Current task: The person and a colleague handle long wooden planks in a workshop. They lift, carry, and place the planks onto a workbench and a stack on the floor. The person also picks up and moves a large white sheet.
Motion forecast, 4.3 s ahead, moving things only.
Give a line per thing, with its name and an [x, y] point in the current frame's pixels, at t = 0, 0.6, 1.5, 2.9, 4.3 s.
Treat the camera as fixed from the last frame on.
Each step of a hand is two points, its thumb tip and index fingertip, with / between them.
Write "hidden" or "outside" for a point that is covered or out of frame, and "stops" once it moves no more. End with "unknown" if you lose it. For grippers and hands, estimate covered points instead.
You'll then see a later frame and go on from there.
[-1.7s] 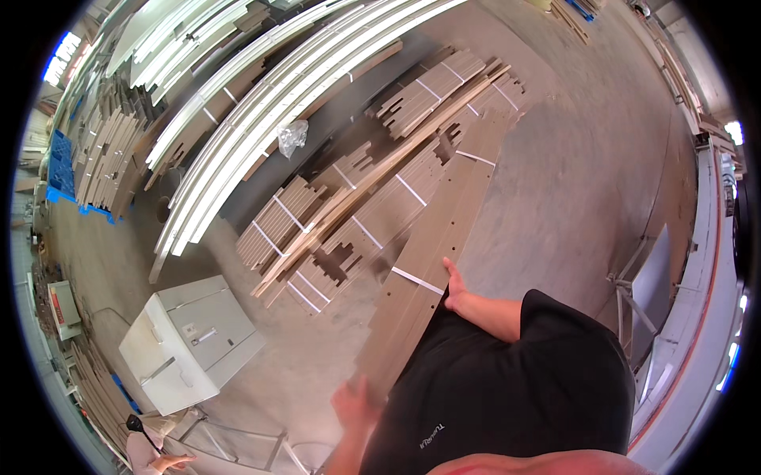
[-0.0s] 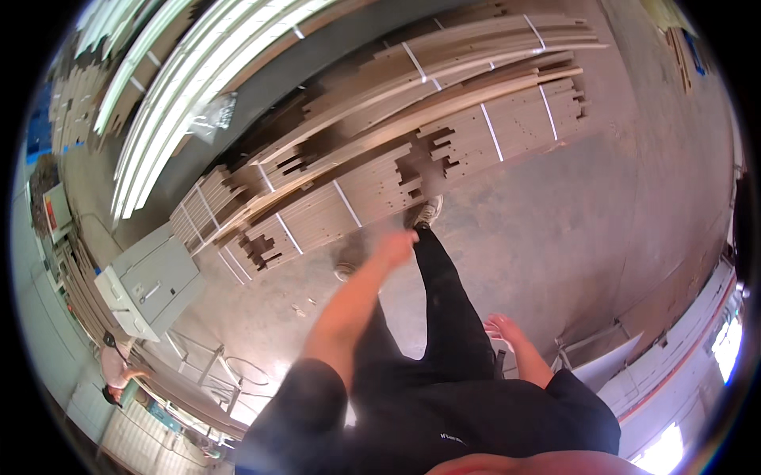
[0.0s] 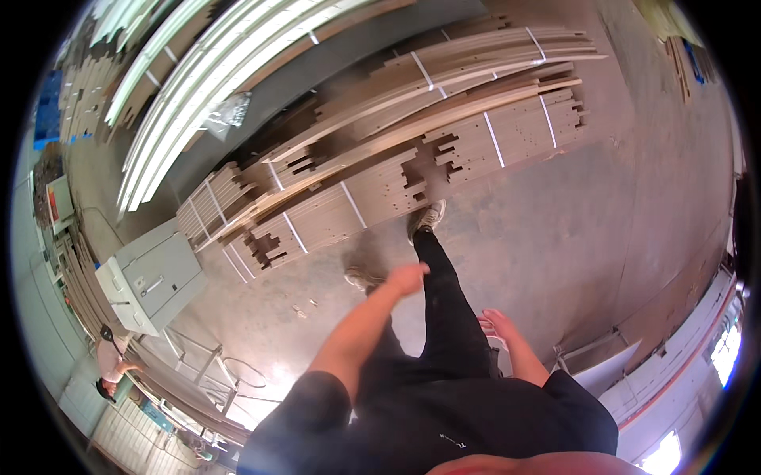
left hand: [420, 274]/[426, 269] [322, 355]/[320, 345] [364, 390]/[364, 385] [287, 415]/[289, 412] [257, 399]/[258, 396]
right hand: [488, 314]/[485, 315] [444, 340]/[450, 333] [299, 322]/[306, 319] [234, 375]/[233, 369] [248, 384]/[249, 381]

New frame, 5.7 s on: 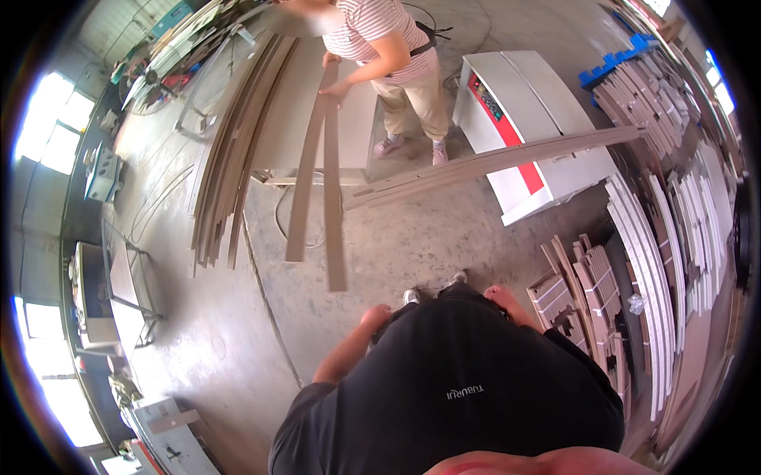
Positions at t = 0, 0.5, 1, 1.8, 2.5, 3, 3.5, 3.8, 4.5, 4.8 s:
long narrow bundle of brown planks: [499, 159] [499, 159] [499, 159] [531, 148] [526, 144] [513, 142] [484, 162] [491, 155] [525, 150] [526, 149]
left hand: [389, 317]/[390, 312] [387, 331]/[387, 330] [380, 329]/[382, 327] [398, 199]/[392, 166] [391, 196]/[392, 170] [416, 190]/[416, 168] [331, 217]/[327, 188] [306, 223]/[308, 216] [352, 207]/[355, 192] [402, 206]/[396, 171]
right hand: [486, 295]/[486, 296] [484, 350]/[484, 349] [467, 381]/[467, 378] [455, 350]/[450, 349] [453, 353]/[447, 354] [460, 348]/[457, 350] [453, 335]/[450, 336] [455, 342]/[453, 342] [449, 330]/[450, 330] [449, 337]/[447, 337]

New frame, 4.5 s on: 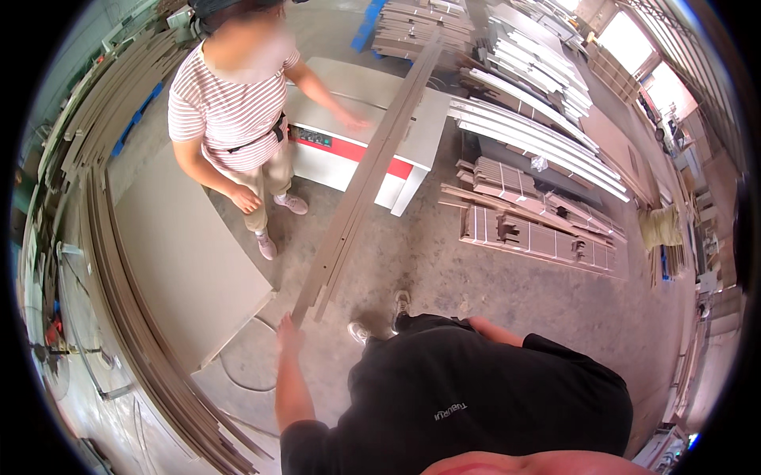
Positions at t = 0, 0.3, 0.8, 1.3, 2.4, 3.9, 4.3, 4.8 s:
long narrow bundle of brown planks: [380, 152] [380, 150] [385, 144] [385, 163] [369, 186] [368, 202] [366, 209] [361, 210]
left hand: [300, 329]/[289, 315] [338, 291]/[305, 270] [346, 270]/[323, 241] [331, 326]/[305, 299] [311, 374]/[285, 352] [314, 392]/[286, 369] [313, 399]/[285, 377] [310, 398]/[280, 377]
right hand: [461, 329]/[459, 327] [466, 333]/[463, 333] [471, 343]/[464, 345] [460, 341]/[458, 341] [450, 328]/[447, 325] [453, 330]/[451, 330] [448, 325]/[447, 319] [444, 321]/[443, 316]

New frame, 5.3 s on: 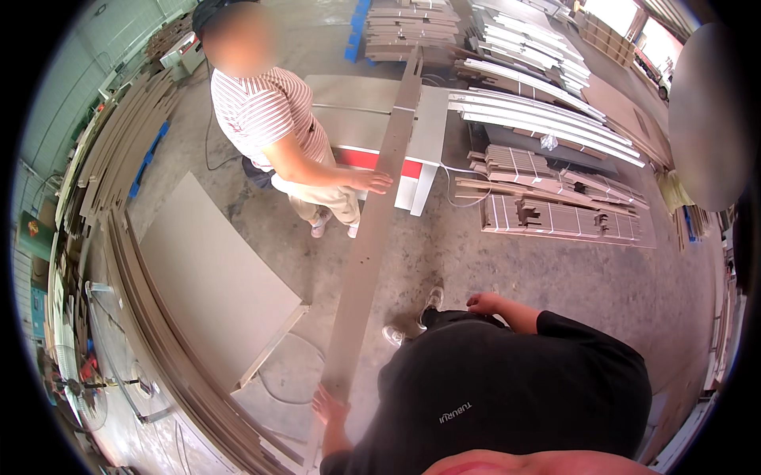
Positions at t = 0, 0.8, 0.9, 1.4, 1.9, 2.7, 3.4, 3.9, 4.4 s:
long narrow bundle of brown planks: [376, 216] [376, 220] [378, 219] [378, 201] [403, 128] [409, 105] [410, 103] [411, 98] [413, 93]
left hand: [348, 404]/[317, 384] [348, 403]/[317, 384] [348, 402]/[317, 383] [342, 392]/[311, 370] [378, 269]/[350, 244] [393, 208]/[369, 186] stops
right hand: [470, 311]/[469, 307] [470, 314]/[469, 309] [470, 312]/[469, 307] [480, 300]/[479, 297] [491, 271]/[490, 270] [498, 291]/[497, 292] stops

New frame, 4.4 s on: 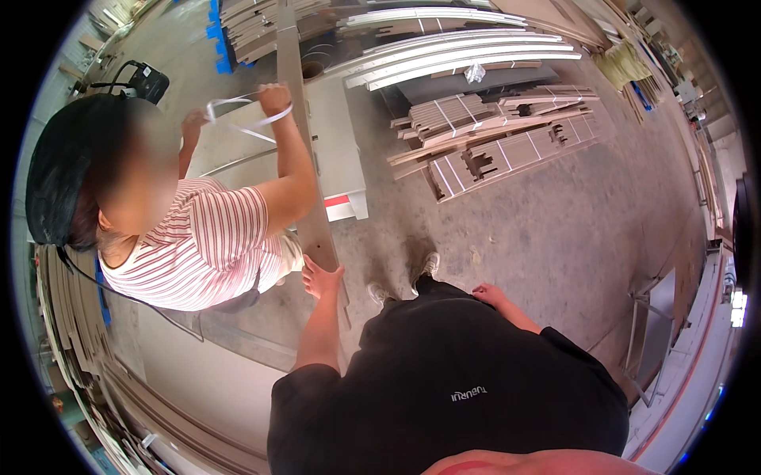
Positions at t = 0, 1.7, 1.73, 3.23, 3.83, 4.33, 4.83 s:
left hand: [342, 269]/[304, 256] [341, 272]/[305, 260] [342, 271]/[305, 260] [338, 250]/[303, 237] [339, 253]/[300, 242] [337, 243]/[298, 241] [333, 245]/[297, 239]
right hand: [474, 295]/[475, 291] [472, 292]/[473, 289] [472, 292]/[473, 289] [462, 271]/[463, 269] [435, 220]/[437, 220] [388, 154]/[390, 156] [337, 122]/[339, 126]

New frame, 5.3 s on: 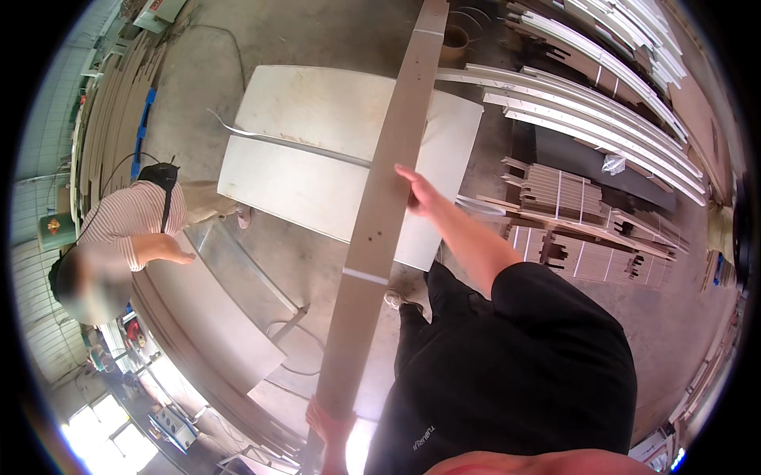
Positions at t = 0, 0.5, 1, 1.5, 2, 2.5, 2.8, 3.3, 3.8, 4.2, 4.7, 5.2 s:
long narrow bundle of brown planks: [388, 190] [440, 269] [547, 317] [606, 319] [612, 284] [601, 268] [601, 268] [599, 273] [586, 270] stops
left hand: [353, 410]/[315, 394] [384, 442]/[362, 434] [381, 439]/[369, 429] [504, 387]/[523, 362] [584, 293]/[598, 275] [550, 278]/[557, 259] [545, 269]/[554, 248] [538, 272]/[549, 252] [547, 336]/[543, 325] [536, 375]/[529, 368] [480, 405]/[478, 401] [465, 405]/[460, 398]
right hand: [401, 167]/[393, 175] [454, 298]/[440, 296] [546, 347]/[534, 340] [611, 322]/[605, 316] [622, 298]/[617, 293] [596, 313]/[591, 312] [589, 297]/[590, 292] [590, 272]/[587, 276] [588, 322]/[585, 321] [589, 345]/[588, 344] [541, 353]/[546, 344] [477, 315]/[481, 310]

